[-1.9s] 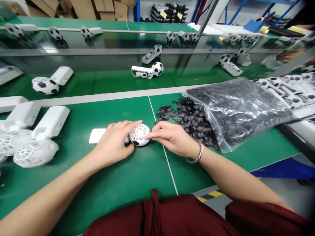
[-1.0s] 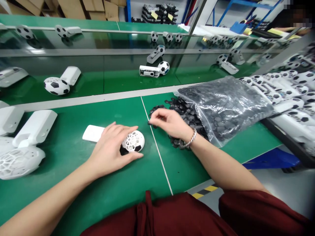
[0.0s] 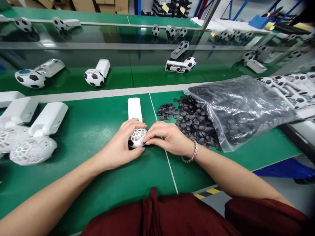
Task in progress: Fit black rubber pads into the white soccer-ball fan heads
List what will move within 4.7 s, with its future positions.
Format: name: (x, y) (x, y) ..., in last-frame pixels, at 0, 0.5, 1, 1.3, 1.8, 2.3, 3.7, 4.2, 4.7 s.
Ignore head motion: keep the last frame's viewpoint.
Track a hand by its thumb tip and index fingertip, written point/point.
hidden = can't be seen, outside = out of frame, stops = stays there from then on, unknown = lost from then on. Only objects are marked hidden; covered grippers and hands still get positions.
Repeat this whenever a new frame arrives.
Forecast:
white soccer-ball handheld fan: (136, 125) (138, 123) (139, 124) (138, 125) (138, 127) (140, 127) (147, 63) (158, 63) (158, 63)
small black rubber pad: (145, 142) (142, 143) (136, 143) (126, 142) hidden hidden hidden hidden hidden
small black rubber pad: hidden hidden (163, 121) (157, 124) (140, 135) (135, 138) hidden hidden hidden
left hand: (142, 147)/(146, 129) (141, 145)/(148, 134) (141, 145)/(144, 129) (132, 144)/(140, 129) (125, 144)/(137, 129) (135, 141)/(137, 131) outside unknown
right hand: (147, 142)/(145, 143) (145, 139)/(151, 137) (162, 124)/(162, 123) (160, 127)/(155, 127) (144, 138)/(140, 138) (135, 140)/(139, 138) (143, 69)/(153, 60) (175, 100)/(173, 95) (166, 124)/(163, 123)

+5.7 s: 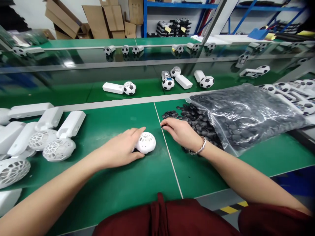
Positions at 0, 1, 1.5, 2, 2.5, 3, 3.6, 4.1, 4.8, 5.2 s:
white soccer-ball handheld fan: (133, 144) (134, 142) (135, 142) (135, 140) (132, 137) (133, 131) (133, 131) (135, 129) (139, 126) (138, 126)
small black rubber pad: (163, 126) (149, 145) (148, 147) (148, 149) (141, 146) (136, 143) hidden hidden hidden hidden
small black rubber pad: hidden hidden hidden (162, 123) (161, 123) (154, 136) (147, 144) (146, 146) hidden hidden
small black rubber pad: hidden hidden hidden hidden hidden hidden hidden (166, 125) (153, 134) (151, 137)
left hand: (142, 153)/(145, 132) (149, 146)/(146, 128) (150, 147)/(146, 128) (150, 150)/(149, 130) (146, 149)/(147, 128) (147, 148)/(148, 126) (150, 147)/(148, 126) (149, 149)/(149, 129) (150, 147)/(153, 135) (150, 140)/(153, 141)
right hand: (164, 126)/(161, 126) (149, 148)/(154, 138) (167, 122)/(169, 117) (171, 123)/(167, 121) (161, 125)/(160, 124) (157, 136)/(154, 135) (149, 146)/(148, 132) (166, 125)/(166, 125) (155, 133)/(154, 135) (152, 137)/(149, 135)

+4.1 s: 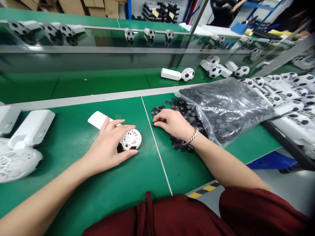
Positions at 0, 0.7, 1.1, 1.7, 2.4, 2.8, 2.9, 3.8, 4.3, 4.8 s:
white soccer-ball handheld fan: (118, 132) (122, 129) (121, 129) (122, 130) (123, 128) (126, 129) (126, 130) (126, 130) (127, 129) (128, 128)
small black rubber pad: (155, 122) (140, 134) (138, 138) (142, 134) (135, 146) (136, 149) (135, 149) (121, 148) hidden hidden
small black rubber pad: hidden hidden hidden hidden hidden (152, 111) (153, 111) (134, 138) (131, 141) (130, 140)
left hand: (136, 151)/(135, 128) (137, 149)/(140, 135) (137, 142)/(140, 142) (132, 149)/(136, 133) (133, 147)/(137, 134) (132, 151)/(138, 138) (133, 151)/(138, 139) (122, 149)/(131, 131) (131, 143)/(131, 131) (129, 144)/(131, 134)
right hand: (154, 122)/(154, 123) (142, 134)/(142, 135) (139, 139)/(136, 136) (144, 139)/(145, 138) (133, 148)/(141, 144) (148, 115)/(148, 114) (152, 112)/(151, 110) (137, 140)/(136, 140) (132, 142)/(133, 140) (130, 142)/(134, 138)

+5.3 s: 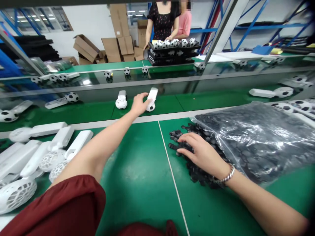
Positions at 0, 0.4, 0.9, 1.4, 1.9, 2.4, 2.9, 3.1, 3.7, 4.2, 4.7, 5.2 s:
white soccer-ball handheld fan: (152, 100) (237, 113) stops
white soccer-ball handheld fan: (122, 100) (129, 101) (140, 154) (141, 162) (140, 164) (140, 166) (141, 165) (143, 165) (140, 159) stops
small black rubber pad: hidden hidden (182, 147) (168, 154) (162, 162) (158, 167) (155, 165) (155, 166) (147, 167) (146, 166) hidden hidden
small black rubber pad: hidden hidden hidden hidden hidden hidden hidden hidden (172, 146) (163, 161) (158, 168) (157, 166)
left hand: (149, 102)/(147, 96) (133, 111)/(134, 105) (125, 161)/(147, 153) (149, 166)/(145, 156) (152, 166)/(149, 147) (154, 169)/(152, 145) (155, 166)/(153, 147) (155, 167)/(153, 147) (140, 159)/(155, 147) (155, 174)/(156, 148) (158, 171)/(155, 149) (158, 168)/(156, 150)
right hand: (179, 150)/(178, 143) (183, 148)/(180, 148) (185, 149)/(183, 148) (171, 154)/(167, 154) (165, 165)/(161, 162) (162, 169)/(159, 168) (156, 165)/(162, 166) (166, 158)/(170, 158) (178, 148)/(171, 145) (167, 164)/(163, 164) (159, 168)/(161, 169) (159, 165)/(162, 165)

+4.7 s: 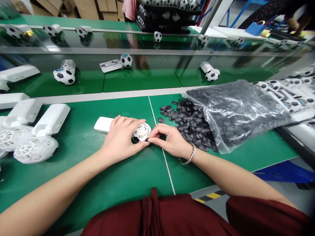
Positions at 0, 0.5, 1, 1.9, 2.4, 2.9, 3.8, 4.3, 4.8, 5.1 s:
white soccer-ball handheld fan: (126, 129) (126, 129) (129, 129) (137, 125) (137, 125) (137, 124) (137, 124) (139, 126) (136, 125) (133, 125)
small black rubber pad: (148, 140) (147, 138) (145, 141) (138, 144) hidden hidden hidden hidden hidden hidden
small black rubber pad: hidden hidden (162, 120) (154, 138) (150, 141) (153, 139) (149, 142) (147, 143) (140, 143) (127, 142)
left hand: (149, 143)/(145, 122) (148, 140)/(146, 123) (147, 145)/(147, 125) (142, 146)/(151, 127) (149, 145)/(151, 131) (149, 146)/(151, 131) (149, 145)/(151, 132) (148, 145)/(151, 134) (138, 145)/(140, 128) (125, 142)/(138, 126)
right hand: (150, 140)/(151, 140) (149, 137)/(153, 137) (160, 128)/(163, 128) (156, 139)/(155, 140) (151, 141)/(151, 142) (155, 140)/(153, 140) (149, 142)/(152, 141) (153, 134)/(159, 131) (164, 130)/(163, 128) (162, 128)/(162, 132)

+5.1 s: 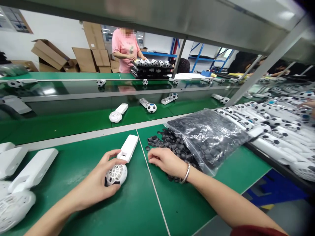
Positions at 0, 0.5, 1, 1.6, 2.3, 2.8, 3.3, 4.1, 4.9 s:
white soccer-ball handheld fan: (122, 163) (120, 160) (119, 160) (122, 165) (122, 163) (113, 111) (113, 112) (129, 113) (129, 113)
white soccer-ball handheld fan: (118, 113) (118, 113) (118, 113) (118, 113) (118, 113) (156, 106) (146, 109) (118, 172) (119, 169)
small black rubber pad: (149, 160) (134, 174) (129, 170) (120, 175) (117, 174) hidden hidden hidden hidden
small black rubber pad: hidden hidden hidden hidden hidden hidden hidden (155, 149) (139, 168)
left hand: (114, 183)/(127, 162) (128, 179)/(135, 177) (127, 173)/(126, 169) (112, 184)/(120, 162) (117, 174)/(121, 162) (115, 114)/(113, 109) (129, 131)/(119, 111) (131, 174)/(126, 152) (133, 171)/(133, 147)
right hand: (150, 161)/(151, 165) (133, 172)/(136, 168) (130, 172)/(130, 172) (123, 176)/(121, 179) (116, 170)/(120, 160) (154, 115)/(156, 108) (151, 115)/(149, 112) (156, 152)/(155, 153) (141, 165)/(140, 166)

